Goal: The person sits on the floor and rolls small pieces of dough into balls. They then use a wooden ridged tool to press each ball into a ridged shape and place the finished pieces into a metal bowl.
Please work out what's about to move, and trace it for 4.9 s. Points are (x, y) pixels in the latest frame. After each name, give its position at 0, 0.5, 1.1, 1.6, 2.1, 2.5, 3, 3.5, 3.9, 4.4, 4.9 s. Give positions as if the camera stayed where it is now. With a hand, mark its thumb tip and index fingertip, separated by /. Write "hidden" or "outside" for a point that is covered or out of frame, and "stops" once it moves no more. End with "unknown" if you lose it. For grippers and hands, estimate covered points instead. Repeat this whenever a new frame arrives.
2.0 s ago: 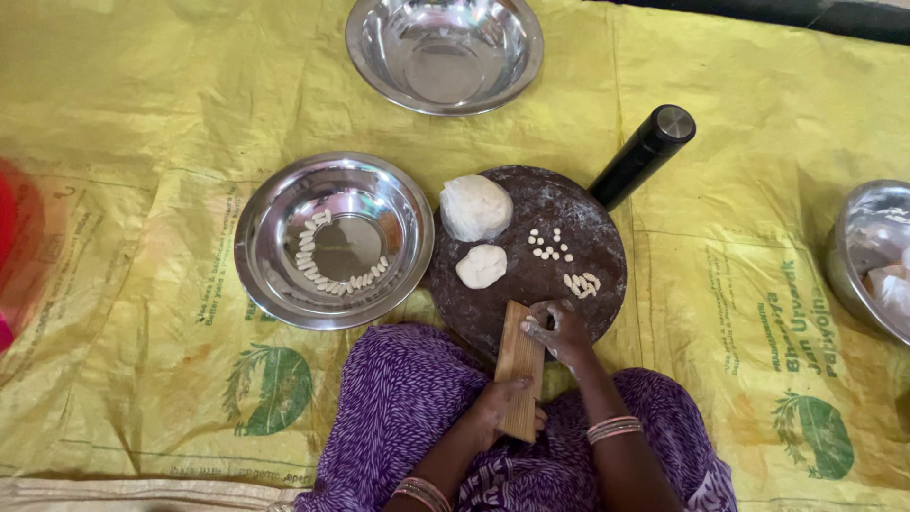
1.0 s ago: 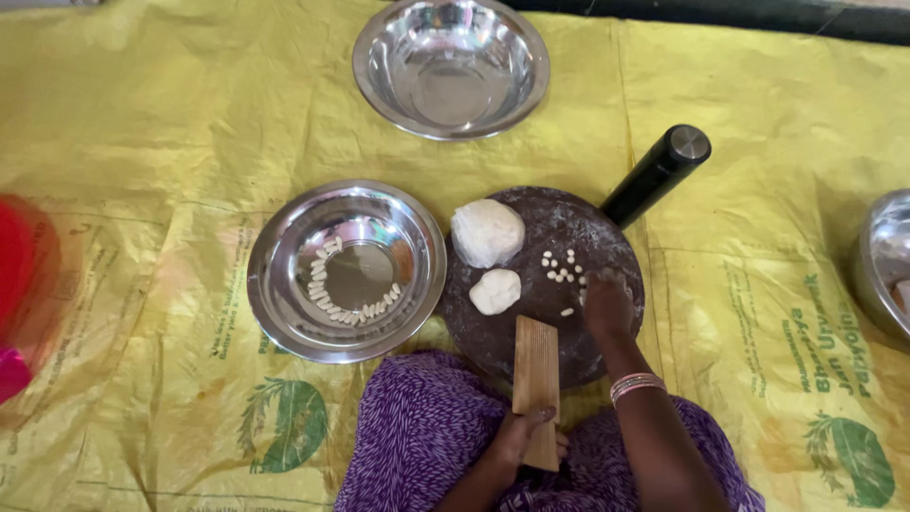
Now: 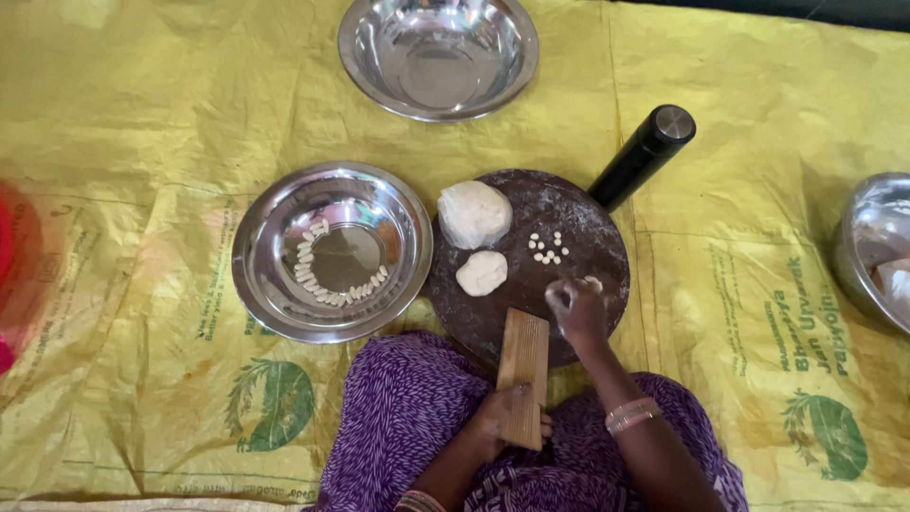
small dough piece: (552, 292) (531, 344) (527, 346) (528, 339) (531, 326) (536, 321) (580, 301) hidden hidden hidden hidden
small dough piece: hidden hidden hidden hidden hidden hidden hidden hidden (565, 262) (583, 328) (542, 338)
left hand: (525, 384)/(539, 401) (523, 384)/(539, 399) (526, 386)/(537, 401) (526, 385)/(536, 400) (525, 387)/(537, 401) (533, 393)/(536, 401) (547, 402)/(546, 397) (547, 399)/(544, 398) (547, 401)/(548, 402) (538, 389)/(544, 404) (535, 385)/(543, 401)
right hand: (548, 294)/(550, 292) (526, 350)/(530, 341) (523, 350)/(539, 312) (524, 336)/(539, 317) (530, 321)/(537, 319) (536, 328)/(544, 323) (583, 305)/(584, 302) (579, 278)/(579, 258) (570, 272)/(568, 264) (585, 330)/(585, 326) (539, 339)/(543, 334)

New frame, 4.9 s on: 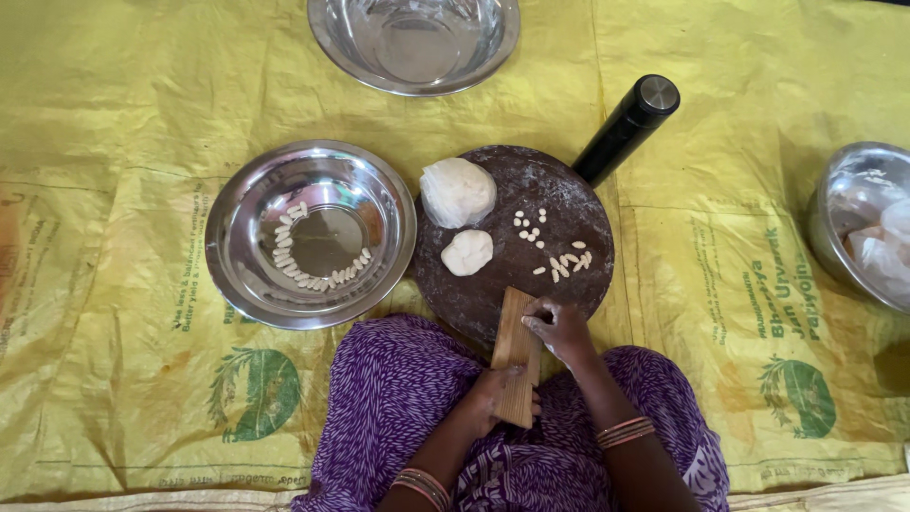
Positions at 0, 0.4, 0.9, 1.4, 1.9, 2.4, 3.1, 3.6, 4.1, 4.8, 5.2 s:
small dough piece: (528, 319) (527, 325) (522, 325) (520, 318) (522, 308) (520, 307) (536, 294) (584, 281) hidden hidden hidden
small dough piece: hidden hidden hidden hidden (537, 246) (537, 246) (537, 246) (537, 246) (535, 247) (522, 318) (518, 319)
left hand: (522, 366)/(530, 381) (520, 367)/(530, 384) (515, 366)/(529, 384) (517, 367)/(527, 384) (518, 365)/(530, 382) (527, 373)/(529, 380) (541, 385)/(535, 378) (535, 377)/(533, 375) (537, 375)/(533, 374) (516, 362)/(526, 373) (518, 363)/(527, 376)
right hand: (524, 320)/(527, 315) (525, 330)/(529, 325) (518, 327)/(535, 319) (515, 316)/(532, 310) (521, 302)/(535, 301) (518, 320)/(529, 299) (538, 296)/(541, 295) (587, 281)/(587, 276) (534, 253)/(539, 244) (523, 320)/(528, 315) (520, 321)/(521, 312)

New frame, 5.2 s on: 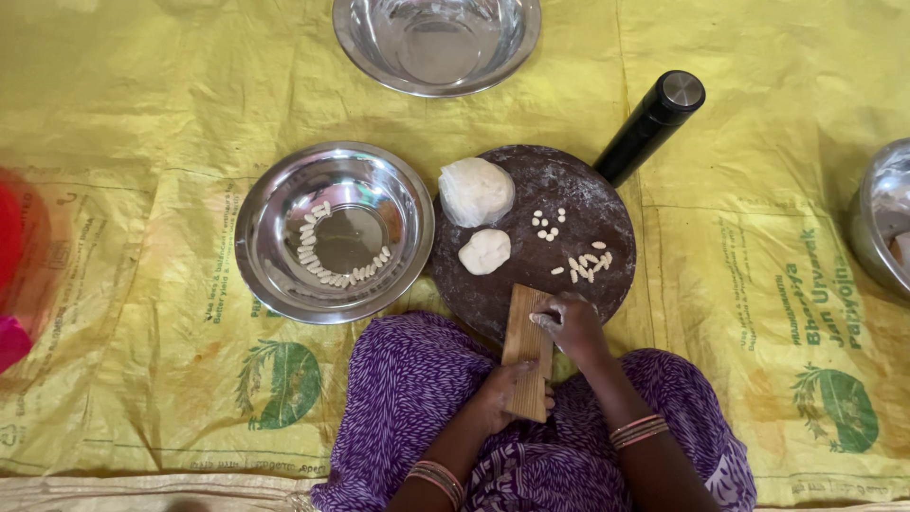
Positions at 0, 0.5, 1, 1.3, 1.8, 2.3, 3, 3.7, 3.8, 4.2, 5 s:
wooden ridged paddle: (528, 353) (530, 353) (527, 351) (528, 352) (530, 352) (529, 351) (523, 314) stops
small dough piece: (535, 317) (534, 320) (531, 312) (533, 305) (538, 300) (537, 294) (599, 247) hidden hidden hidden hidden
small dough piece: (555, 230) (555, 230) (555, 230) (555, 230) (555, 230) (555, 230) (555, 230) (558, 232) (557, 233) (561, 255) (542, 289)
left hand: (533, 360)/(543, 375) (533, 361)/(543, 376) (533, 360)/(542, 375) (534, 361)/(542, 376) (537, 362)/(544, 372) (538, 362)/(543, 368) (528, 322)/(530, 330) stops
right hand: (535, 318)/(538, 309) (529, 320)/(538, 312) (527, 310)/(540, 297) (530, 302)/(542, 290) (540, 287)/(548, 283) (536, 296)/(538, 289) (601, 244)/(603, 239) (560, 237)/(556, 223) (563, 236)/(559, 225) (560, 252)/(565, 249) (537, 287)/(543, 283)

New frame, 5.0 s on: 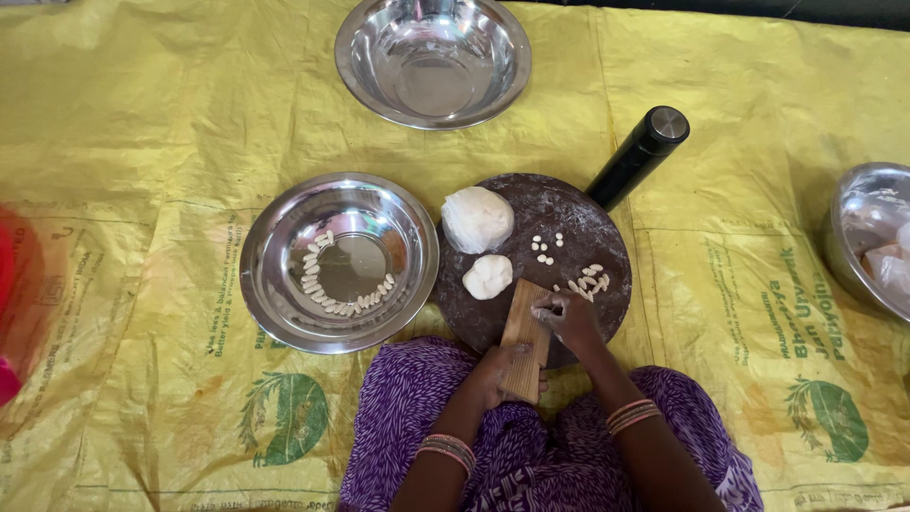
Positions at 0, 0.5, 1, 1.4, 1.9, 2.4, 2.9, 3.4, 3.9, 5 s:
small dough piece: (537, 313) (534, 305) (539, 296) (538, 290) (539, 285) (573, 267) hidden hidden hidden hidden
small dough piece: (549, 260) (549, 260) (549, 260) (549, 260) (549, 260) (549, 260) (557, 265) (560, 279) (535, 307) (535, 302)
right hand: (533, 311)/(539, 307) (532, 306)/(546, 296) (536, 294)/(547, 289) (539, 284)/(544, 281) (537, 284)/(542, 279) (569, 268)/(571, 258) (555, 268)/(561, 265) (557, 278)/(567, 278) (535, 307)/(543, 307) (531, 303)/(540, 290)

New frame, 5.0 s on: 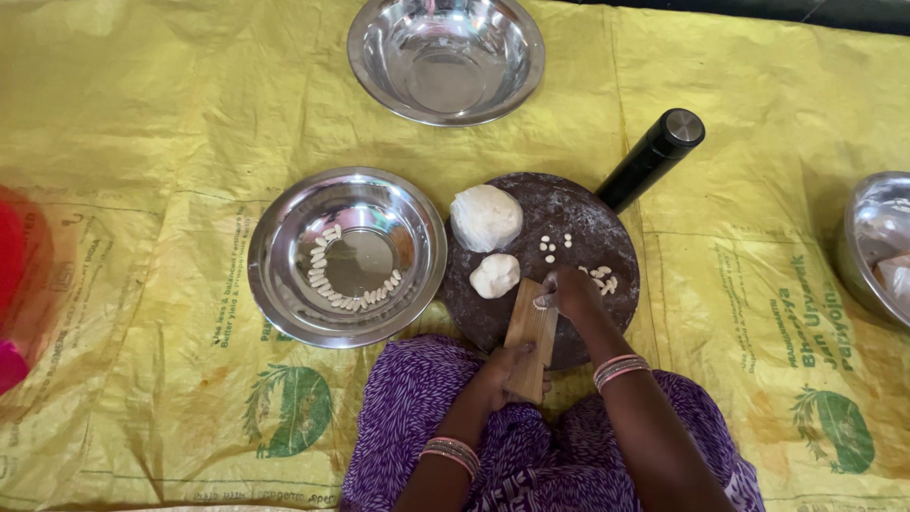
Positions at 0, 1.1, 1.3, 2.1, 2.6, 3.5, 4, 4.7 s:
small dough piece: (540, 304) (541, 297) (543, 293) (578, 266) (599, 249) stops
small dough piece: (567, 243) (567, 243) (567, 243) (557, 246) (554, 295) (538, 314) (539, 313) (542, 303)
right hand: (536, 306)/(546, 293) (541, 296)/(550, 286) (541, 293)/(550, 289) (564, 254)/(560, 247) (555, 300)/(556, 296) (537, 315)/(539, 308) (537, 316)/(545, 302) (542, 303)/(548, 294)

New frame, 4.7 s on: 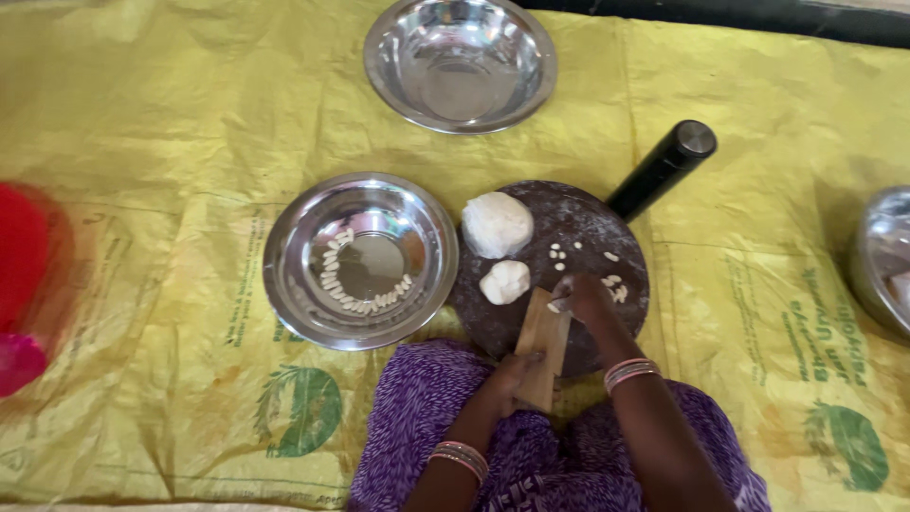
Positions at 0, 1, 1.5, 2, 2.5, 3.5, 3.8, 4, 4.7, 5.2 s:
small dough piece: (553, 307) (591, 268) (596, 265) stops
small dough piece: (577, 245) (577, 245) (574, 252) (559, 310) (550, 316) (553, 303) (553, 298) (552, 296) (577, 277) (596, 264)
small dough piece: (559, 266) (559, 266) (559, 266) (559, 266) (559, 266) (559, 266) (559, 266) (559, 266) (562, 269) (567, 296)
right hand: (553, 307)/(559, 298) (589, 271)/(590, 268) (579, 257)/(575, 248) (556, 314)/(562, 310) (549, 317)/(553, 309) (556, 298)/(557, 296) (559, 293)/(557, 290) (550, 293)/(554, 287) (561, 273)/(560, 265) (567, 297)/(570, 292)

